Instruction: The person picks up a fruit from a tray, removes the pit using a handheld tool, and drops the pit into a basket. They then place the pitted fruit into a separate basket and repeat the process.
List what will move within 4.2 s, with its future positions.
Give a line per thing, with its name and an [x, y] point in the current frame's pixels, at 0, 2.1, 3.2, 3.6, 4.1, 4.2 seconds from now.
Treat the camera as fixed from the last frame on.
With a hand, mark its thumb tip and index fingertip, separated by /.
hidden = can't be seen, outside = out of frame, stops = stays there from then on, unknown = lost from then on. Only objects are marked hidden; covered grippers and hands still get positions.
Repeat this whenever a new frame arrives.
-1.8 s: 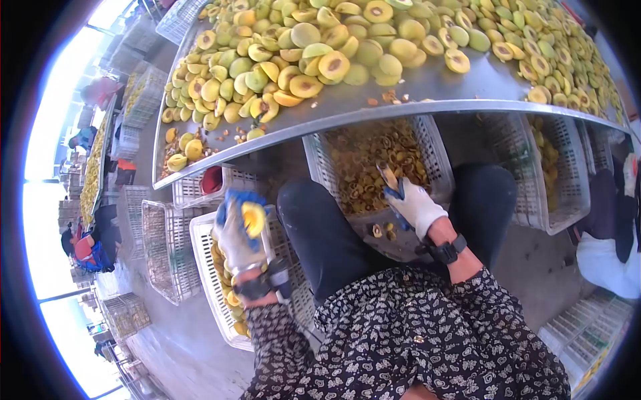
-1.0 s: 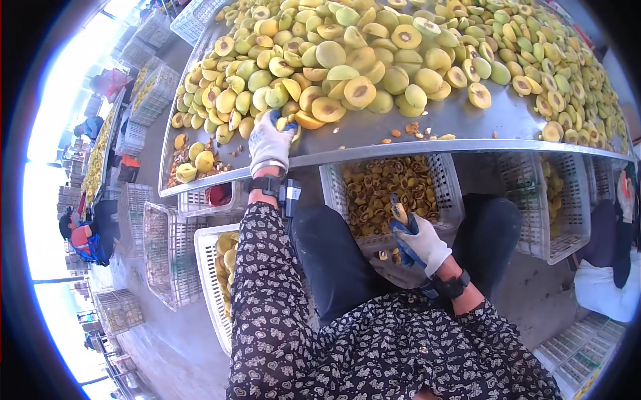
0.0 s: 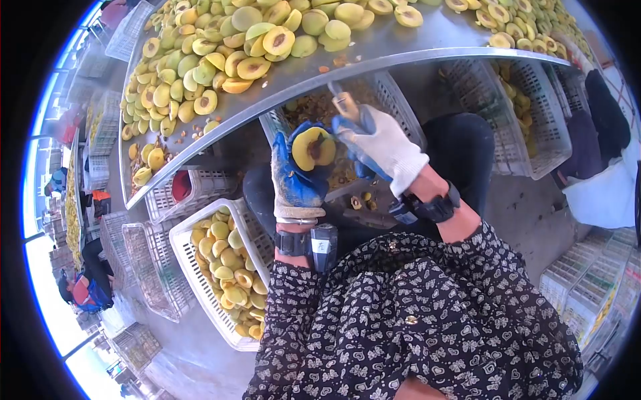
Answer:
wooden-handled pitting tool: [345, 104] [360, 155] [354, 148] [314, 155] [317, 173] [321, 182]
yellow peach half: [205, 102] [205, 102] [202, 118] [283, 146] [303, 159] [310, 165]
left hand: [318, 143]/[315, 128] [188, 223]/[188, 218] [187, 106]/[199, 97] [251, 143]/[278, 128] [276, 145]/[297, 132] [275, 142]/[303, 141]
right hand: [332, 131]/[339, 134] [362, 163]/[371, 164] [355, 166]/[365, 163] [320, 181]/[332, 172] [329, 199]/[337, 185] [332, 209]/[337, 197]

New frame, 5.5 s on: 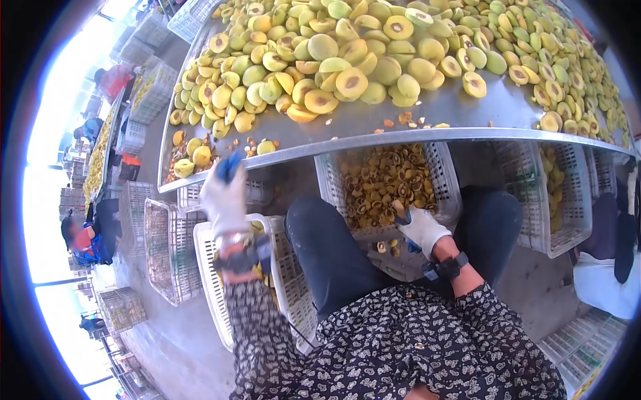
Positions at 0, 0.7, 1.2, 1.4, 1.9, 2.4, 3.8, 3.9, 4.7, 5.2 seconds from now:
wooden-handled pitting tool: [399, 208] [398, 205] [359, 218] [359, 223] [370, 238] [391, 210] [412, 203] [412, 202] [409, 169] [371, 190]
yellow peach half: [301, 113] [270, 140] [342, 207] [350, 213] [363, 221] [359, 192] hidden hidden hidden hidden
yellow peach half: [320, 101] [320, 101] [320, 101] [320, 101] [320, 101] [320, 101] [320, 101] [320, 101] [333, 133] [362, 218]
left hand: [241, 165]/[234, 161] [252, 134]/[270, 123] [308, 183]/[342, 177] [324, 189]/[352, 185] [351, 185]/[371, 200] [341, 155]/[360, 163] [220, 238]/[212, 237] [254, 160]/[242, 151] [329, 127]/[324, 118] [346, 192]/[373, 188]
right hand: [397, 220]/[404, 219] [393, 222]/[399, 229] [361, 245]/[378, 233] [362, 249]/[374, 235] [372, 258]/[369, 264] [401, 223]/[390, 242] [417, 213]/[421, 214] [416, 211]/[418, 211] [395, 182]/[397, 189] [374, 216]/[384, 205]

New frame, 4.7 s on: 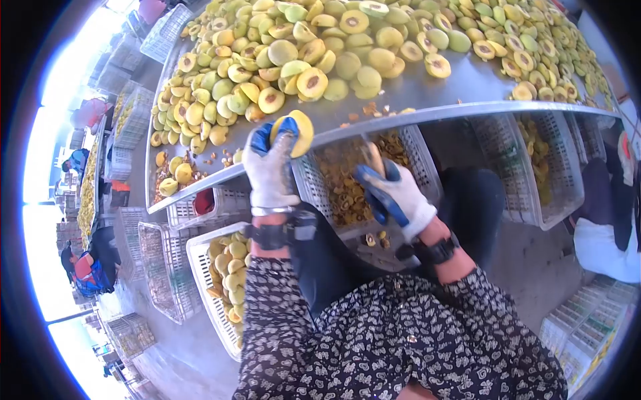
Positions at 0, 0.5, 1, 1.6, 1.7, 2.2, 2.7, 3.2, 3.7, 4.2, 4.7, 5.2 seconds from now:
wooden-handled pitting tool: [374, 157] [339, 184] [347, 208] [348, 228] [349, 227] [375, 199] [380, 204] [383, 196] [383, 206] [383, 200] [352, 204] [339, 208]
yellow peach half: [294, 133] [334, 211] [335, 201] [343, 210] [346, 210] [309, 189] hidden hidden hidden hidden hidden hidden
yellow peach half: [311, 83] [311, 83] [311, 83] [311, 83] [311, 83] [311, 83] [311, 83] [317, 78] [325, 86] [308, 154] [308, 192] [323, 196]
left hand: [289, 128]/[285, 121] [312, 188]/[340, 181] [340, 196]/[336, 181] [325, 185]/[340, 189] [332, 183]/[345, 191] [276, 176]/[298, 165] [214, 280]/[208, 279] [322, 83]/[304, 66] [333, 93]/[317, 78] [289, 142]/[319, 132] [283, 183]/[313, 172] [293, 190]/[320, 175]
right hand: [361, 172]/[364, 179] [346, 208]/[355, 196] [351, 236]/[361, 226] [344, 246]/[349, 254] [348, 243]/[352, 253] [382, 213]/[380, 223] [387, 220]/[391, 215] [386, 203]/[390, 210] [381, 209]/[388, 222] [379, 214]/[385, 216] [351, 229]/[366, 221] [346, 232]/[351, 214]

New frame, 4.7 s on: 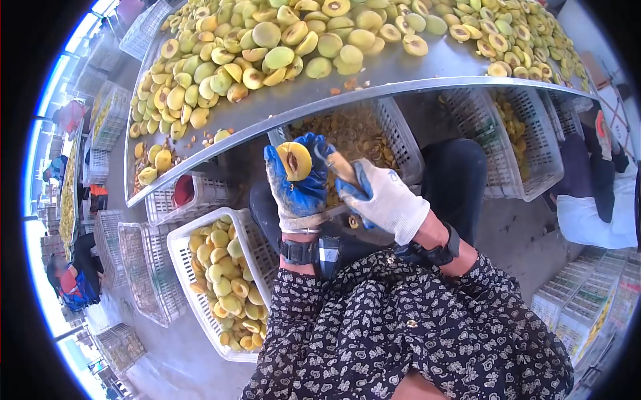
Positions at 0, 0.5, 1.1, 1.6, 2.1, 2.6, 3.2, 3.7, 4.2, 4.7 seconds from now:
wooden-handled pitting tool: [340, 166] [326, 173] [331, 192] [330, 194] [329, 193] [328, 186] [327, 191] [332, 198] [342, 177] [370, 182]
yellow peach half: [293, 161] [309, 164] [321, 180] [323, 182] [322, 182] [318, 178] [319, 179] [321, 184] [313, 158] hidden
left hand: [268, 151]/[299, 139] [279, 156]/[306, 142] [303, 156]/[317, 159] [308, 156]/[320, 163] [310, 156]/[324, 164] [299, 155]/[318, 159] [305, 154]/[322, 160] [311, 157]/[323, 162] [296, 138]/[309, 139] [198, 237]/[196, 237]
right hand: [341, 191]/[355, 183] [335, 197]/[339, 179] [335, 220]/[341, 209] [333, 216]/[342, 211] [331, 215]/[338, 212] [343, 203]/[345, 200] [335, 215]/[339, 212] [336, 212]/[340, 221] [360, 190]/[354, 207] [372, 185]/[377, 184]

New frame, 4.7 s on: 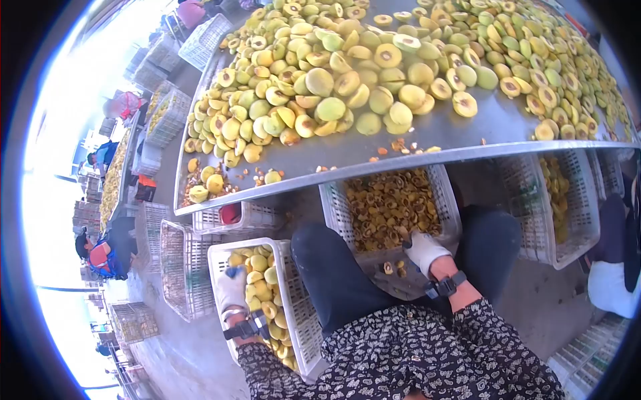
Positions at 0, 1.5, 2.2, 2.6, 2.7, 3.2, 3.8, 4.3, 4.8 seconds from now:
wooden-handled pitting tool: [406, 240] [381, 201] [375, 229] [366, 244] [392, 239] [407, 236] [404, 228] [338, 248] [353, 265]
yellow peach half: hidden [354, 196] [339, 228] [311, 242] [246, 272] hidden hidden hidden hidden
yellow peach half: hidden [292, 164] [292, 164] [292, 164] [292, 164] [292, 164] [276, 187] [322, 239] [342, 251]
left hand: [239, 263]/[237, 261] [336, 186]/[349, 176] [320, 217]/[348, 206] [284, 225]/[315, 215] [228, 265]/[244, 255] [252, 204]/[243, 199] [262, 175]/[278, 164] [294, 221]/[323, 212] [333, 220]/[349, 231]
right hand: [407, 244]/[412, 242] [375, 226]/[382, 227] [372, 254]/[379, 249] [368, 270]/[381, 262] [391, 262]/[400, 259] [406, 252]/[413, 252] [401, 248]/[408, 246] [348, 270]/[358, 258] [352, 288]/[360, 289]

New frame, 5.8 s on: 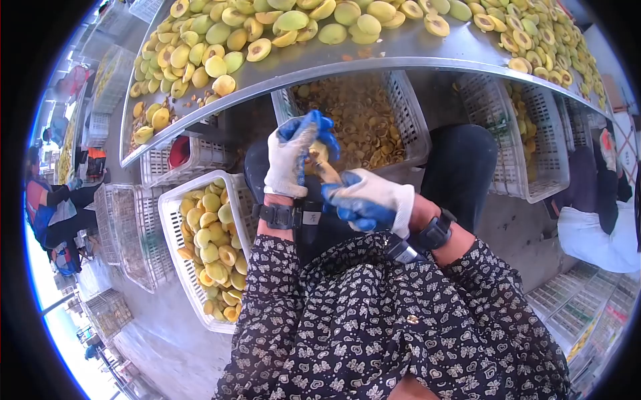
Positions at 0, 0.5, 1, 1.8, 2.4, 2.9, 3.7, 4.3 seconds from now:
wooden-handled pitting tool: [327, 173] [326, 155] [336, 123] hidden hidden [362, 187] [300, 138] [327, 113]
yellow peach half: [317, 154] [323, 137] [248, 136] hidden hidden hidden hidden hidden
yellow peach half: [223, 85] [223, 85] [223, 85] [223, 85] [216, 79] [231, 118] [275, 139] [285, 155]
left hand: [317, 119]/[326, 125] [326, 100]/[329, 103] [220, 118]/[219, 114] [214, 77]/[201, 83] [226, 81]/[205, 73] [203, 120]/[226, 95] [249, 135]/[273, 113] [251, 147]/[283, 128]
right hand: [328, 194]/[328, 200] [345, 165]/[336, 186] [358, 137]/[348, 150] unknown

